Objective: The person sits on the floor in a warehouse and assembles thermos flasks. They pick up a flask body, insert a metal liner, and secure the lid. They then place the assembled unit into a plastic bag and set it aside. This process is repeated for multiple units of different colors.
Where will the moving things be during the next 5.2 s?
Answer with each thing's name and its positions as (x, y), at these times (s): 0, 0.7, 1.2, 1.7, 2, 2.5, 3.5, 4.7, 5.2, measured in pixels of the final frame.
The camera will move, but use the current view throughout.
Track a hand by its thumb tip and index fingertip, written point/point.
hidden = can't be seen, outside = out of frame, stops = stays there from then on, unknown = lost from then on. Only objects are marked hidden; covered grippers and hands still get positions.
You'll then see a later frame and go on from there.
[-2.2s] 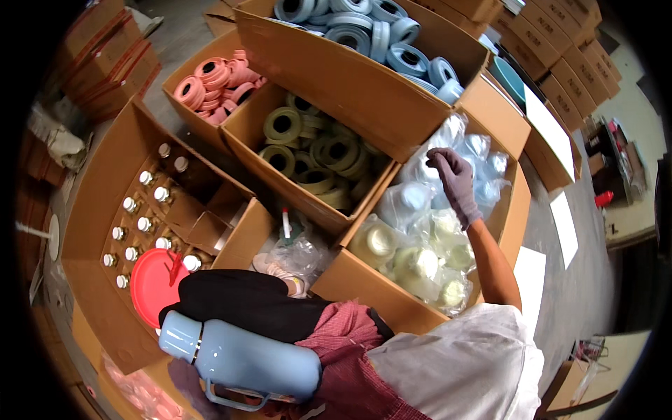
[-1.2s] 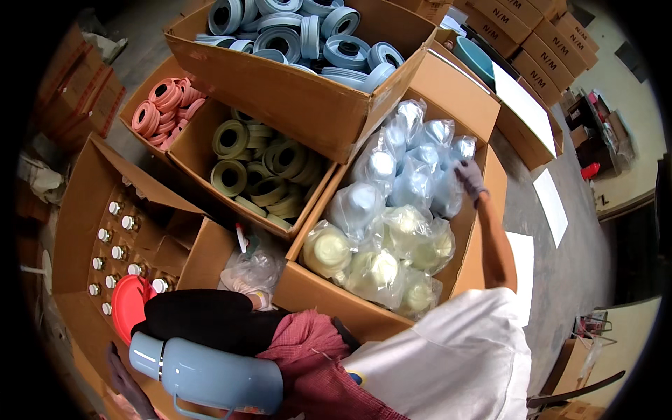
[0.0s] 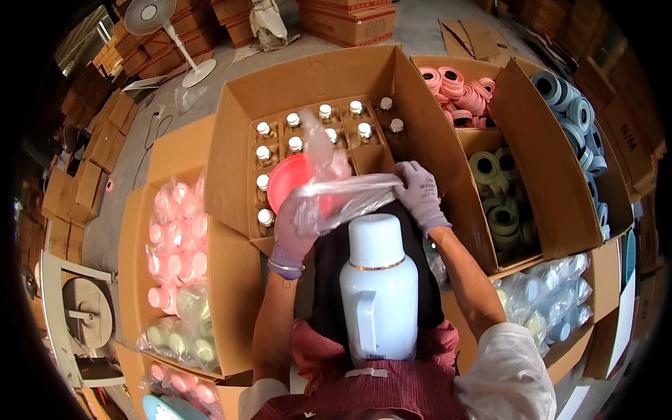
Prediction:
light blue thermos flask: (378, 292) (413, 298) (601, 310) hidden hidden hidden hidden hidden hidden
clear plastic bag: (336, 189) (434, 312) (602, 315) hidden hidden hidden hidden hidden hidden
cardboard box of blue and green flasks: (541, 310) (541, 310) (541, 310) (519, 322) (540, 325) (528, 354) (531, 343) (519, 319) (519, 319)
light blue thermos flask: hidden hidden hidden (568, 324) (568, 324) (568, 324) (568, 324) (517, 242) (369, 288)
light blue cup lid: hidden hidden hidden (582, 317) (582, 317) (582, 317) (582, 317) (569, 311) (333, 180)
left hand: (314, 215)/(316, 208) (433, 401)/(442, 395) (477, 328)/(487, 315) (467, 290)/(456, 275) (481, 316)/(471, 292) (455, 387)/(451, 388) (469, 319)/(470, 307) (459, 205)/(459, 181) (357, 299)/(368, 279)
right hand: (395, 183)/(398, 173) (462, 329)/(467, 287) (581, 334)/(586, 330) (535, 333)/(538, 332) (454, 284)/(452, 280) (425, 407)/(432, 390) (487, 298)/(500, 289) (551, 338)/(585, 292) (336, 195)/(333, 156)

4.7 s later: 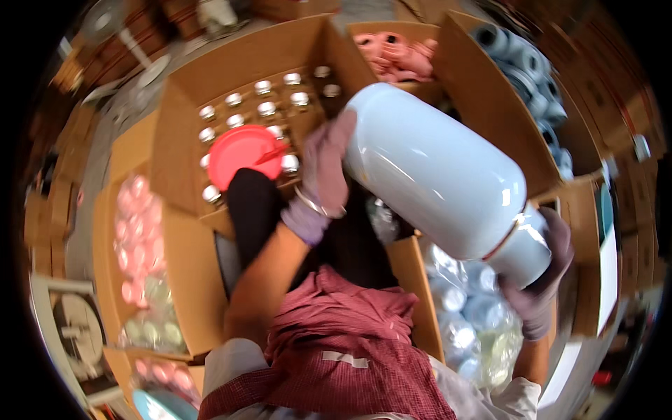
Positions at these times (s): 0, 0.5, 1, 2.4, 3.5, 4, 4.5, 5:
light blue thermos flask: (436, 173) (286, 239) (258, 211) (250, 264) (262, 197) (302, 245) (293, 247) (293, 247)
light blue cup lid: (522, 250) (260, 148) (246, 160) stops
silver flask liner: (332, 93) (332, 93) (335, 100) (259, 265) hidden hidden (284, 218) (284, 218)
light blue screw-on base: hidden hidden hidden hidden hidden (532, 103) (494, 45) (235, 105)
left hand: (359, 142)/(362, 120) (275, 251)/(284, 230) (287, 163)/(292, 147) (250, 273)/(246, 248) (244, 181)/(247, 166) (293, 230)/(301, 211) (298, 132)/(306, 112) (244, 145)/(240, 122)
right hand: (501, 282)/(537, 224) (263, 160)/(259, 125) (332, 109)/(332, 93) (315, 299)/(283, 234) (336, 286)/(334, 241) (521, 108)/(532, 99) (515, 66)/(520, 54) (304, 111)/(307, 146)

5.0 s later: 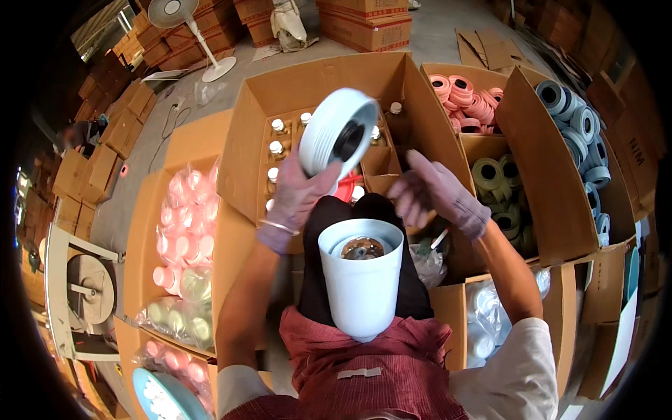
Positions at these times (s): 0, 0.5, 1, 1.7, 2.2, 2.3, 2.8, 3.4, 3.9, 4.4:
light blue thermos flask: (361, 281) (362, 285) (353, 288) (358, 278) (366, 283) (360, 284) (405, 317) (410, 269) (385, 274) (388, 259)
light blue screw-on base: (339, 134) (361, 234) (352, 235) (355, 228) (373, 231) (364, 235) (465, 304) (473, 268) (455, 247) (458, 238)
left hand: (345, 177)/(339, 151) (346, 271)/(363, 235) (340, 217)/(362, 208) (343, 210)/(360, 205) (351, 223)/(359, 212) (348, 220)/(356, 210) (366, 287)/(375, 302) (383, 252)/(388, 238) (348, 239)/(356, 240) (352, 239)/(359, 228)
right hand: (404, 157)/(396, 189) (399, 212)/(381, 213) (364, 323)/(331, 276) outside (394, 196)/(375, 196) (379, 204)/(361, 203) (466, 290)/(462, 264) (481, 225)/(456, 227) (461, 220)/(435, 201) (456, 220)/(431, 198)

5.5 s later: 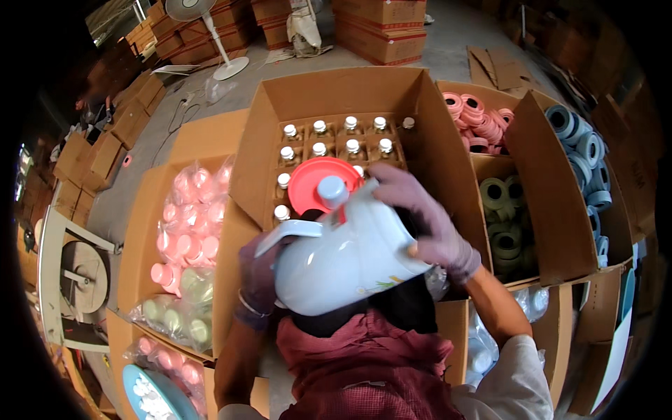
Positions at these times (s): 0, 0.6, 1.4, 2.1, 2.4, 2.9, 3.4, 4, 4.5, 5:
light blue thermos flask: (346, 255) (264, 144) (284, 132) (309, 144) (307, 146) (313, 145) (314, 145) (308, 145) (304, 128) (294, 246)
light blue cup lid: (333, 191) (333, 191) (333, 191) (381, 212) (396, 219) (397, 207) (399, 184) (337, 176) (342, 191) (242, 294)
light blue screw-on base: (397, 223) hidden hidden hidden hidden hidden hidden hidden hidden (319, 212)
red pronged tool: (363, 190) (363, 190) (363, 190) (363, 190) (363, 190) hidden hidden hidden hidden (348, 166)
left hand: (287, 243)/(294, 235) (289, 182)/(263, 166) (279, 169)/(276, 153) (314, 176)/(298, 154) (318, 175)/(303, 158) (289, 171)/(299, 162) (285, 165)/(298, 154) (285, 168)/(301, 159) (283, 167)/(286, 153) (239, 238)/(246, 234)
right hand: (404, 224)/(385, 171) (334, 202)/(336, 178) (407, 158)/(409, 156) (396, 228)/(399, 224) (399, 227)/(399, 223) (394, 233)/(393, 228) (406, 202)/(422, 172) (339, 204)/(334, 177) (355, 165)/(339, 171) (343, 173)/(343, 179)

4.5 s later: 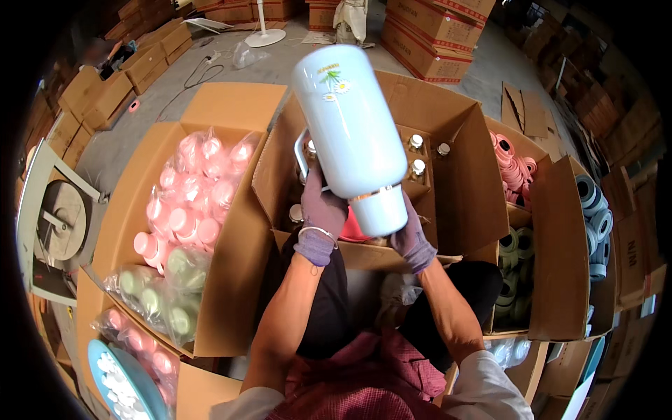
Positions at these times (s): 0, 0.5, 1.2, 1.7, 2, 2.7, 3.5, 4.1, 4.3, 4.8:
light blue thermos flask: (350, 128) (308, 255) (314, 290) (337, 260) (341, 296) (371, 340) (382, 332) stops
light blue cup lid: (379, 212) (243, 302) (280, 261) (318, 220) (344, 193) (385, 268) (405, 274) (420, 278) stops
light blue screw-on base: hidden (352, 231) (370, 309) (415, 283) hidden hidden hidden hidden hidden hidden
red pronged tool: hidden (384, 183) (423, 345) (439, 280) (374, 206) (370, 211) stops
clear plastic bag: hidden hidden hidden hidden hidden (520, 352) (552, 291) (477, 128) (431, 180) (401, 195)
left hand: (325, 170)/(330, 154) (253, 240)/(261, 236) (328, 249)/(338, 248) (286, 217)/(291, 210) (347, 250)/(347, 242) (376, 350)/(385, 326) (480, 304)/(507, 254) (435, 146)/(432, 146) (404, 167)/(401, 169) (372, 212)/(379, 206)
right hand: (400, 188)/(379, 188) (378, 190)/(375, 194) (416, 323)/(417, 319) (418, 285)/(414, 291) (379, 215)/(379, 208) (528, 355)/(527, 354) (582, 258)/(576, 254) (489, 147)/(499, 117) (452, 193)/(455, 186) (428, 216)/(438, 208)

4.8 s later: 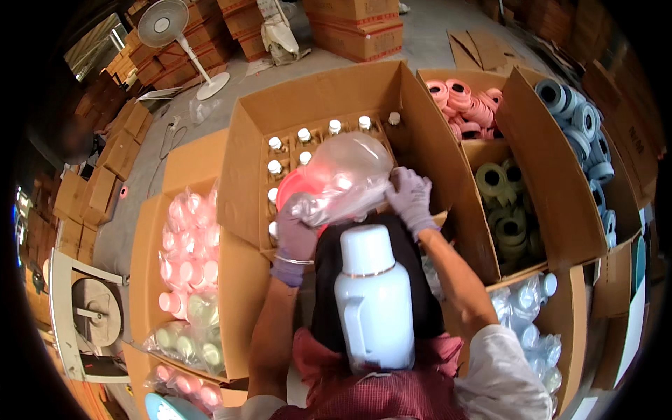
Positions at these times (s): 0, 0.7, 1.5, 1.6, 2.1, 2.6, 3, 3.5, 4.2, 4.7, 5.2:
light blue thermos flask: (374, 310) (385, 311) (550, 334) (573, 315) (543, 325) (541, 327) hidden hidden hidden hidden hidden
light blue cup lid: (366, 250) (393, 265) hidden hidden hidden hidden hidden hidden hidden hidden hidden
clear plastic bag: (344, 181) (377, 292) (561, 326) (583, 306) (546, 323) (542, 324) hidden hidden hidden hidden hidden
light blue thermos flask: (539, 292) (539, 292) (539, 292) (539, 292) (539, 292) (542, 292) (533, 288) (364, 282) (367, 291) (367, 291) (337, 334)
light blue cup lid: (547, 285) (547, 285) (547, 285) (547, 285) (547, 285) (549, 287) (577, 331) (403, 184) (320, 201) stops
silver flask liner: (373, 150) (373, 150) (373, 150) (373, 150) (373, 150) (373, 150) (373, 150) (373, 150) (375, 157) (351, 154) (331, 332)
left hand: (315, 207)/(319, 200) (341, 370)/(351, 354) (423, 397)/(433, 391) (428, 386)/(437, 381) (417, 348)/(422, 344) (451, 330)/(458, 324) (496, 274)/(485, 233) (359, 273)/(356, 268) (376, 194)/(379, 186) (278, 144)/(310, 133) (272, 301)/(276, 290)
right hand: (384, 189)/(392, 177) (430, 355)/(429, 352) (584, 337)/(581, 332) (588, 323)/(588, 317) (527, 353)/(531, 354) (542, 298)/(557, 280) (577, 344)/(592, 309) (411, 203)/(413, 156) (373, 162)/(373, 148) (409, 195)/(419, 157) (389, 384)/(393, 342)

